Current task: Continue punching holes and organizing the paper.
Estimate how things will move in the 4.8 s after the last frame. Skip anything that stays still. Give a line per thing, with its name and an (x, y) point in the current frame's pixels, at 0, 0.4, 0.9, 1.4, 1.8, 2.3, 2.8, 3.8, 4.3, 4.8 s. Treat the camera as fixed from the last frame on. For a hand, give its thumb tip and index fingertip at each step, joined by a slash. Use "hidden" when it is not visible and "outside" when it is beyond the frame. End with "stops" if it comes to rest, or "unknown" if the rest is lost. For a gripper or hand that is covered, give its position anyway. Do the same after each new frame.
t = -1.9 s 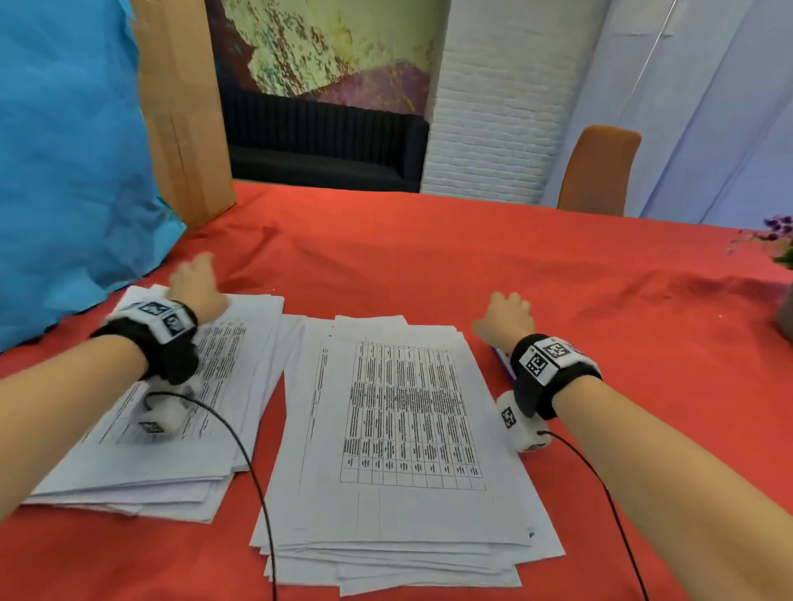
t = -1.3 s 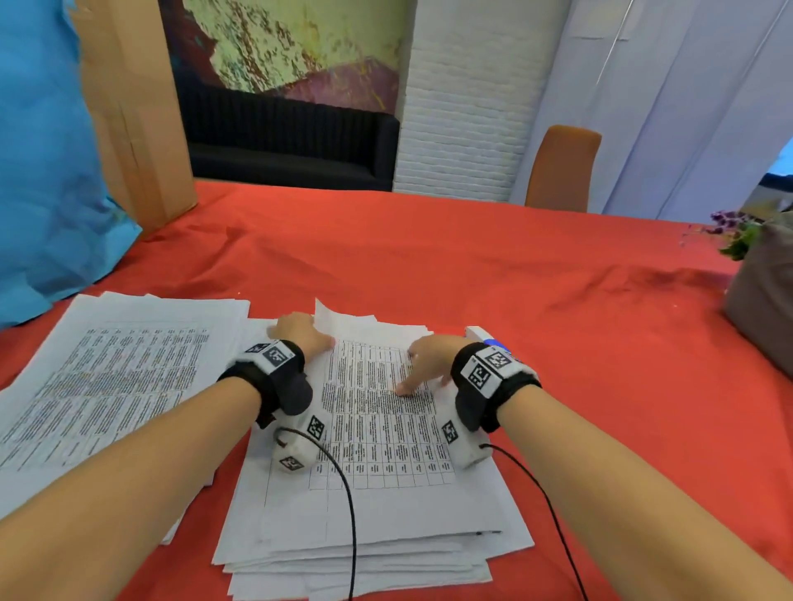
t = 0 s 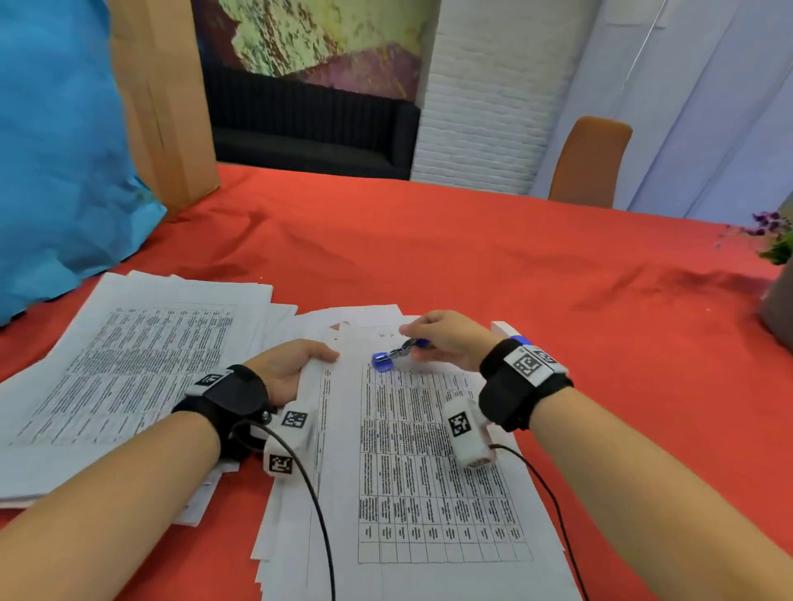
blue staple remover: (396, 354) (375, 354) (401, 332) (386, 344) (393, 350) (375, 357) (375, 348) (370, 357) (406, 352) (388, 319)
set of printed sheets: (428, 471) (424, 474) (416, 471) (415, 469) (420, 472) (428, 464) (431, 465) (414, 486) stops
left hand: (334, 363)/(351, 365) (332, 367)/(353, 352) (338, 354)/(353, 354) (339, 352)/(360, 350) (334, 368)/(357, 362) (323, 373)/(350, 362) (325, 371)/(349, 363) (360, 372)/(351, 357) (347, 368)/(331, 345) (369, 328)/(383, 331)
right hand: (401, 333)/(408, 335) (380, 337)/(378, 348) (402, 310)/(394, 317) (386, 323)/(371, 319) (383, 315)/(387, 342) (375, 367)/(384, 356) (374, 364)/(371, 337) (361, 372)/(366, 357) (402, 342)/(396, 349) (376, 344)/(379, 313)

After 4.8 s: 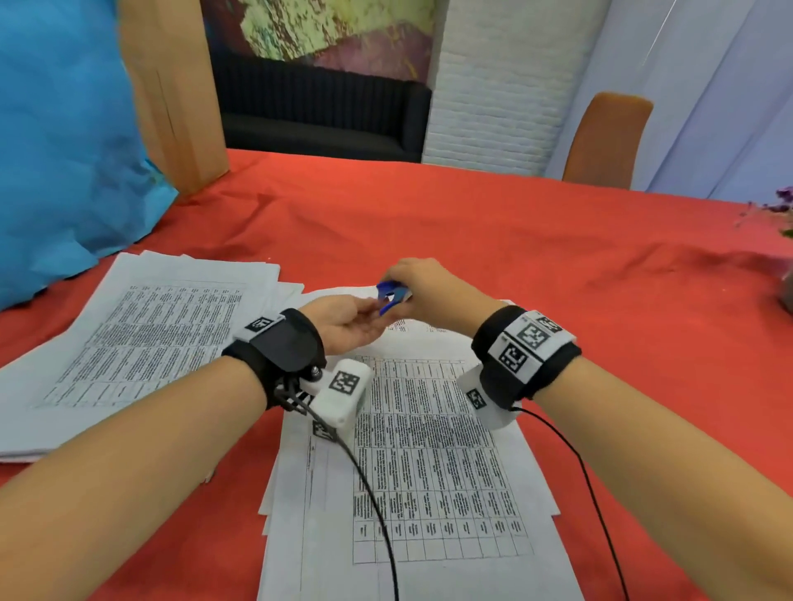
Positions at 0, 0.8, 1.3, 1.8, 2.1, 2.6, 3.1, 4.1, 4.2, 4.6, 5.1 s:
blue staple remover: (392, 295) (390, 344) (416, 323) (388, 297) (428, 282) (424, 338) (432, 332) (431, 329) (430, 328) (422, 333) (418, 283)
left hand: (374, 304)/(387, 307) (386, 355)/(369, 356) (396, 361)/(373, 336) (403, 310)/(393, 302) (398, 302)/(396, 300) (414, 357)/(397, 352) (425, 357)/(397, 339) (423, 360)/(398, 344) (424, 358)/(398, 344) (422, 358)/(405, 344) (405, 296)/(418, 321)
right hand: (379, 319)/(383, 289) (394, 343)/(394, 339) (413, 328)/(407, 327) (385, 308)/(380, 287) (416, 297)/(414, 277) (429, 342)/(420, 334) (434, 343)/(423, 333) (426, 333)/(423, 333) (427, 331)/(425, 334) (419, 335)/(415, 336) (412, 286)/(406, 287)

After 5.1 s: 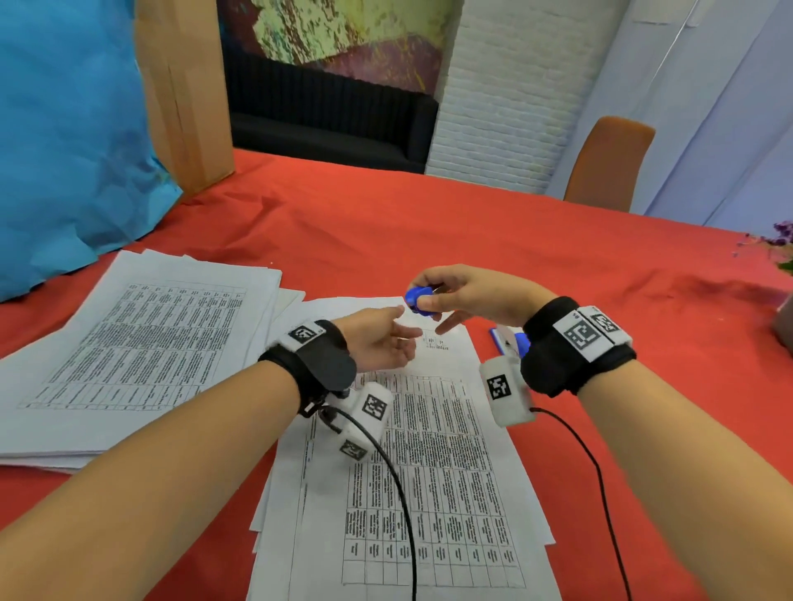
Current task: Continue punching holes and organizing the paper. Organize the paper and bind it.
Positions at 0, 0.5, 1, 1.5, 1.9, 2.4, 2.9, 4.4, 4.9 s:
blue staple remover: (421, 300) (253, 324) (443, 354) (453, 347) (451, 359) (422, 389) (432, 380) (556, 422) (556, 422)
blue and white stapler: (511, 342) (511, 342) (511, 342) (511, 342) (511, 342) (511, 342) (511, 342) (514, 348) (393, 330)
set of printed sheets: (415, 468) (415, 468) (415, 468) (415, 468) (415, 468) (415, 468) (415, 468) (414, 418) (408, 433)
left hand: (407, 311)/(418, 337) (273, 336)/(263, 333) (387, 375)/(368, 373) (383, 379)/(371, 371) (333, 360)/(327, 358) outside (265, 404)/(262, 390) (347, 345)/(339, 325) (384, 300)/(409, 322)
right hand: (416, 302)/(409, 303) (296, 295)/(301, 293) (471, 323)/(457, 344) (464, 326)/(449, 338) (468, 327)/(451, 340) (470, 336)/(454, 337) (463, 328)/(449, 342) (514, 333)/(524, 348) (394, 313)/(406, 342)

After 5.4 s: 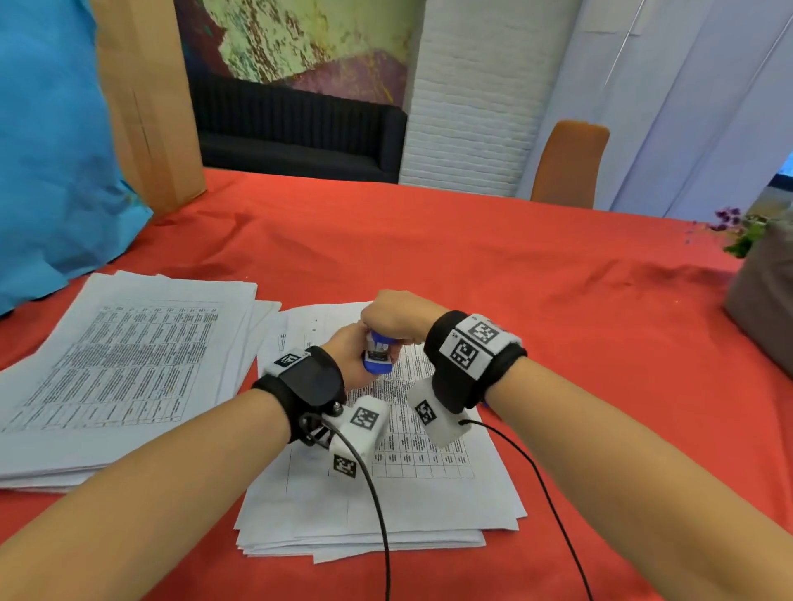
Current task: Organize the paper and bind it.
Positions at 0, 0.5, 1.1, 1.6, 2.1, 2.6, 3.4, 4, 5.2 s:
blue and white stapler: (379, 351) (400, 314) (445, 332) (445, 222) (453, 225) outside outside outside outside
set of printed sheets: (384, 427) (384, 427) (382, 396) (373, 264) (387, 247) (417, 223) (431, 233) (430, 237) (408, 246)
left hand: (381, 334)/(393, 334) (347, 297)/(351, 298) (331, 345)/(324, 326) (316, 183)/(298, 158) (316, 180)/(327, 192) (376, 158)/(388, 155) (411, 155)/(415, 162) (417, 152)/(417, 113) (455, 151)/(435, 143)
right hand: (375, 318)/(383, 333) (399, 327)/(396, 321) (438, 324)/(442, 324) (422, 226)/(423, 230) (428, 229)/(431, 236) outside outside/(456, 37) outside/(454, 47) outside/(413, 59)

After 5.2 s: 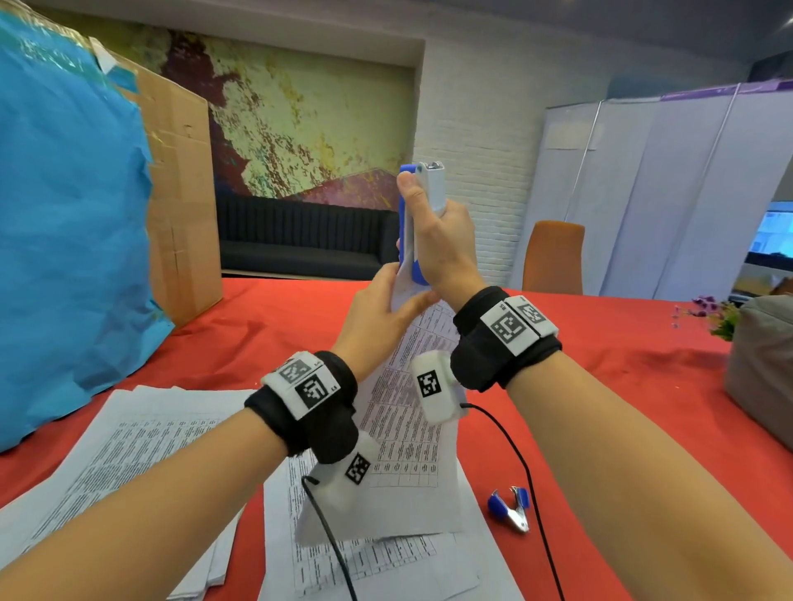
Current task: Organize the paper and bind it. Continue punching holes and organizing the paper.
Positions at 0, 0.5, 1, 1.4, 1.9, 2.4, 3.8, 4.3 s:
blue staple remover: (511, 509) (511, 509) (511, 509) (511, 509) hidden hidden (402, 466) (387, 448)
blue and white stapler: (421, 221) (388, 233) (416, 279) (446, 344) (480, 437) stops
set of printed sheets: (399, 403) (410, 434) (378, 450) (292, 455) (125, 505) stops
set of printed sheets: (384, 564) (384, 564) (384, 564) (384, 564) (384, 564) (323, 522) (377, 600) (388, 591)
left hand: (439, 288)/(423, 278) (411, 280)/(389, 305) (395, 325)/(393, 309) (271, 343)/(265, 332) (133, 399)/(132, 375) (310, 461)/(280, 450) (321, 454)/(321, 425) (335, 476)/(337, 471)
right hand: (391, 172)/(401, 227) (371, 176)/(387, 240) (430, 229)/(401, 255) (440, 313)/(448, 324) (460, 395)/(472, 396) (375, 478)/(398, 464) (396, 474)/(398, 472) (382, 461)/(378, 424)

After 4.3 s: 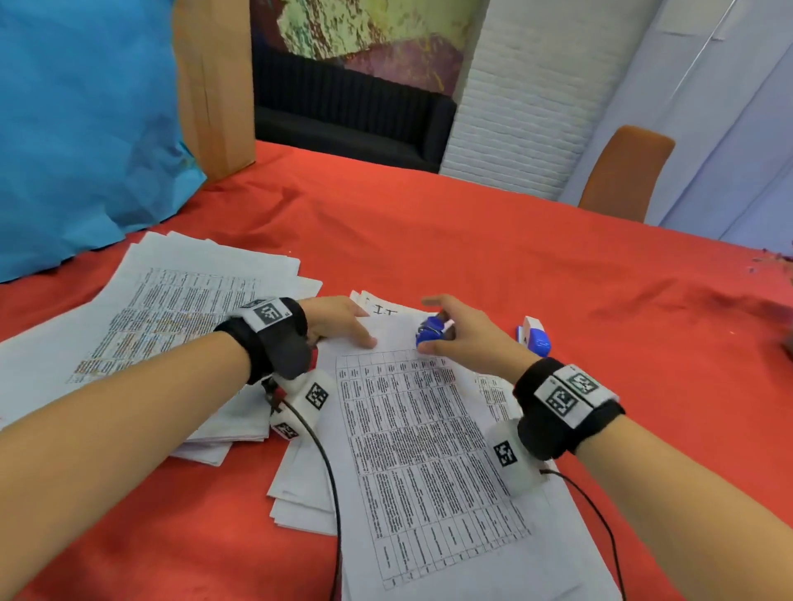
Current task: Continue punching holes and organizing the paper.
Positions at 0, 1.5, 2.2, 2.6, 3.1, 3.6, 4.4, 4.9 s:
blue staple remover: (431, 331) (374, 348) (395, 337) (415, 320) (420, 299) (412, 351) (418, 348) (430, 339)
set of printed sheets: (428, 459) (432, 471) (431, 473) (431, 476) (437, 479) stops
left hand: (369, 350)/(370, 346) (367, 357)/(359, 354) (375, 358)/(372, 340) (377, 334)/(371, 318) (387, 316)/(396, 317) (403, 366)/(384, 348) (412, 362)/(385, 346) (411, 365)/(382, 348)
right hand: (420, 344)/(419, 308) (384, 343)/(371, 347) (394, 347)/(389, 341) (413, 322)/(406, 318) (410, 318)/(413, 297) (420, 358)/(406, 348) (422, 358)/(408, 340) (430, 346)/(421, 340)

